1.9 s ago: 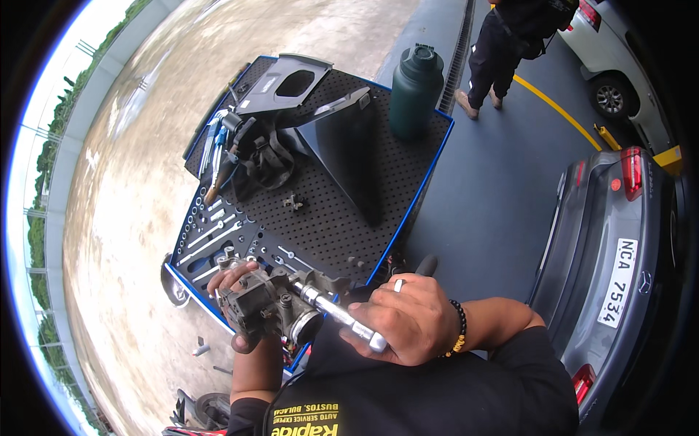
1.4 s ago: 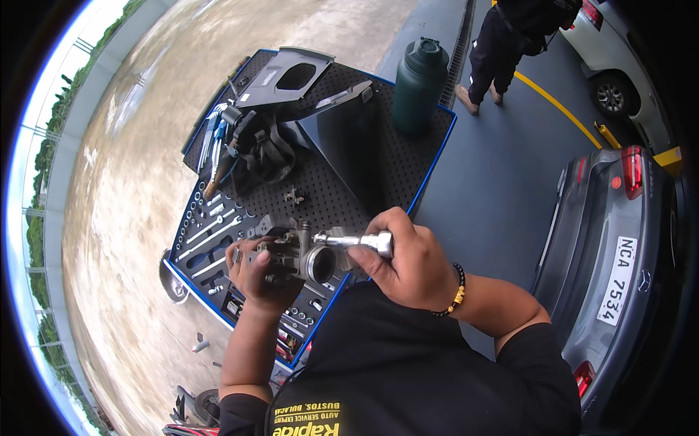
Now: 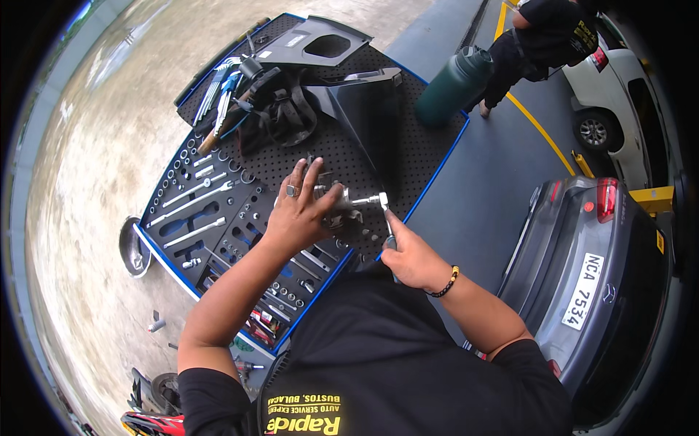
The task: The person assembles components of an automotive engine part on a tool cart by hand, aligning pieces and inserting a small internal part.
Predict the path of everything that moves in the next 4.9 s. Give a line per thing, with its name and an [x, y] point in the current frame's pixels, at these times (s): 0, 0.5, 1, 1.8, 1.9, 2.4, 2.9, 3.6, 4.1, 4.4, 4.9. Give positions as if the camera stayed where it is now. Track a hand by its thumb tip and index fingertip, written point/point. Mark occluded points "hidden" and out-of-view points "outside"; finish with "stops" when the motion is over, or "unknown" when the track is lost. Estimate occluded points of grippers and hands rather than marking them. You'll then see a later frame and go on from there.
metal throttle body: [336, 213] [321, 214] [314, 209] [309, 210] [304, 211] [304, 211] [309, 210] [308, 207] [302, 211] [303, 210] [302, 204]
ratchet wrench with gray-blue grip: [390, 234] [383, 219] [388, 231] [388, 213] [394, 209] [405, 193] [409, 195] [409, 189] [406, 204] [401, 203] [380, 182]
chrome bit socket: [359, 202] [368, 187] [368, 191] hidden hidden hidden hidden hidden hidden hidden [361, 183]
left hand: [332, 225]/[343, 183] [364, 215]/[358, 181] [364, 202]/[354, 198] [366, 195]/[354, 190] [371, 192]/[368, 172] [368, 198]/[377, 170] [369, 197]/[378, 168] [370, 198]/[382, 170] [367, 192]/[378, 165] [368, 201]/[377, 163] [370, 193]/[365, 151]
right hand: [386, 253]/[391, 212] [383, 248]/[390, 204] [384, 175]/[397, 145] [379, 239]/[386, 203] [395, 227]/[396, 199] [414, 186]/[425, 177] [404, 203]/[418, 208] [415, 189]/[429, 184] [431, 179]/[449, 168] [395, 215]/[403, 197] [379, 198]/[383, 175]

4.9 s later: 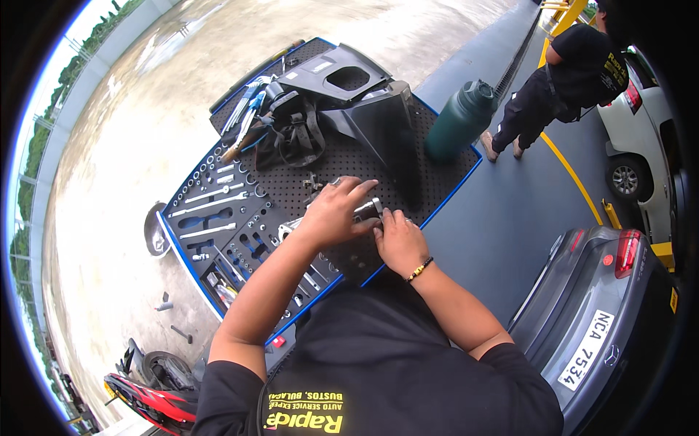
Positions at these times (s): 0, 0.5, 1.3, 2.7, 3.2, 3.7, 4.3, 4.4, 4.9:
metal throttle body: [300, 225] [322, 230] [342, 234] [343, 234] [343, 229] [350, 232] [347, 230] [340, 225] [335, 228]
ratchet wrench with gray-blue grip: [380, 215] [380, 245] [386, 220] [393, 217] [406, 210] [353, 194] [376, 168] [367, 172] [385, 216]
chrome bit socket: [362, 213] [347, 215] [361, 214] [343, 219] [329, 206] [334, 200] [342, 194] [334, 190] [326, 197]
left hand: [366, 224]/[366, 183] [332, 249]/[307, 211] [363, 244]/[306, 214] [360, 254]/[318, 207] [357, 251]/[315, 202] [356, 257]/[337, 202] [348, 254]/[333, 199] [340, 251]/[327, 194] [330, 254]/[329, 197]
right hand: [378, 229]/[385, 208] [370, 221]/[362, 205] [389, 221]/[373, 211] [368, 238]/[368, 213] [403, 210]/[379, 193] [353, 189]/[342, 187] [372, 164]/[364, 152] [366, 174]/[362, 160] [331, 197]/[333, 193]

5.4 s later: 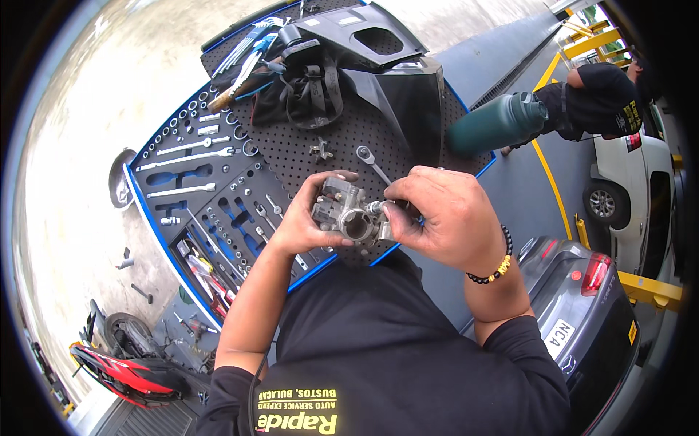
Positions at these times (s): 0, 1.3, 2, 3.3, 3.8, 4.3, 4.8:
metal throttle body: [348, 214] [339, 188] [344, 189] [348, 198] stops
chrome bit socket: [376, 207] hidden hidden hidden hidden [358, 175] hidden
left hand: [350, 248]/[340, 175] [340, 215]/[332, 154] [353, 213]/[365, 166] [356, 182]/[355, 173] [354, 186]/[350, 175] stops
right hand: [393, 207]/[401, 199] [354, 175]/[365, 167] [354, 180]/[347, 161] [361, 164]/[354, 145] [356, 162]/[357, 151] [354, 167]/[360, 157] [361, 167]/[364, 157]

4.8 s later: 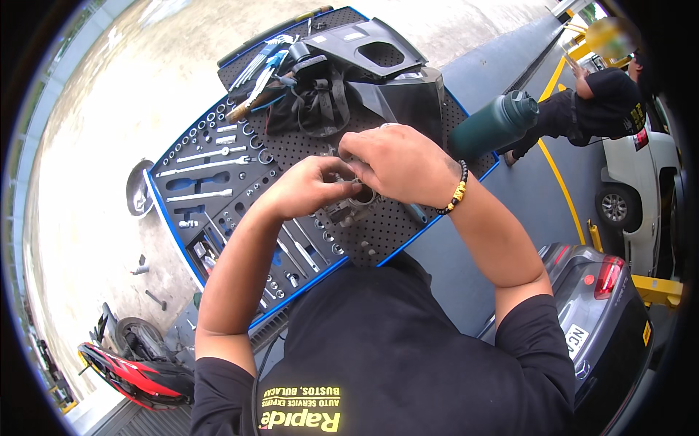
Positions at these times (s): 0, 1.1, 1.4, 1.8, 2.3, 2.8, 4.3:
right hand: [364, 167]/[367, 158] [357, 174]/[354, 160] [354, 177]/[350, 161] [356, 172]/[357, 157] [355, 174]/[359, 162] [358, 172]/[362, 162] [352, 178]/[350, 164]

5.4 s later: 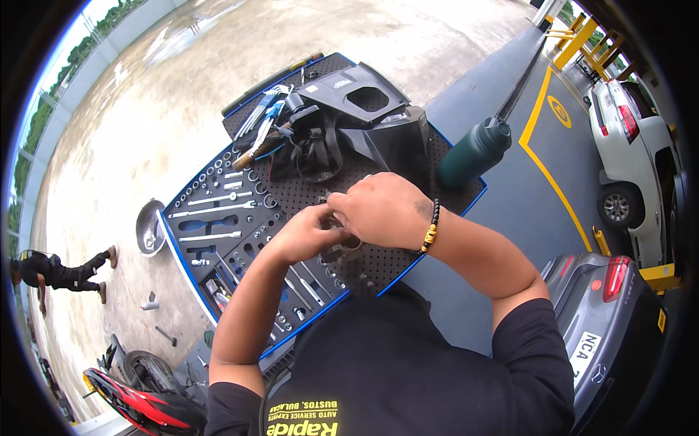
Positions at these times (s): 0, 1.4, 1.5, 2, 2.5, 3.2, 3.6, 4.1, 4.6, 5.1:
metal throttle body: [344, 243] [345, 225] [351, 223] [355, 226] [350, 229] [353, 228] [347, 235] [346, 238] [342, 246] [344, 248]
chrome bit socket: hidden [337, 201] [343, 198] [350, 207] [341, 209] [346, 212] hidden hidden hidden hidden
left hand: [347, 236]/[350, 222] [356, 218]/[346, 216] [359, 217]/[348, 214] [361, 222]/[351, 221] [359, 224]/[347, 221] [361, 227]/[346, 221] [359, 233]/[354, 223] [354, 227]/[347, 218] [350, 230]/[343, 218] [349, 233]/[343, 219]
right hand: [348, 228]/[348, 212] [421, 135]/[424, 121] [403, 140]/[406, 127] [396, 145]/[403, 132] [396, 144]/[406, 133] [570, 110]/[552, 79] [342, 224]/[355, 210] [346, 215]/[349, 206] [342, 215]/[339, 203] [344, 223]/[336, 210]

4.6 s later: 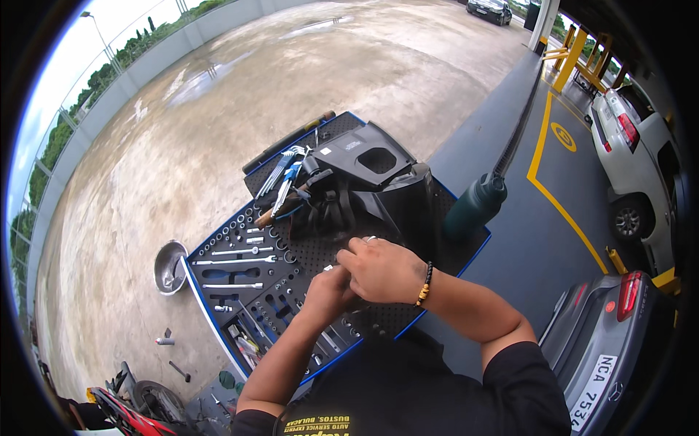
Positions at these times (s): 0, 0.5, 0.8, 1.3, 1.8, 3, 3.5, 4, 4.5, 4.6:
left hand: [363, 286]/[357, 274] [362, 288]/[357, 276] [368, 292]/[360, 280] [367, 296]/[359, 286] [369, 292]/[362, 283] [347, 293]/[360, 288] [351, 319]/[352, 305] [378, 337]/[383, 330] [379, 337]/[381, 332] [378, 338]/[379, 334]
right hand: [355, 273]/[352, 263] [357, 281]/[350, 269] [355, 285]/[353, 273] [365, 287]/[363, 279] [366, 288]/[363, 278] [378, 302]/[368, 274] [378, 289]/[370, 264] [368, 289]/[360, 265] [369, 296]/[356, 272] [371, 296]/[358, 273]

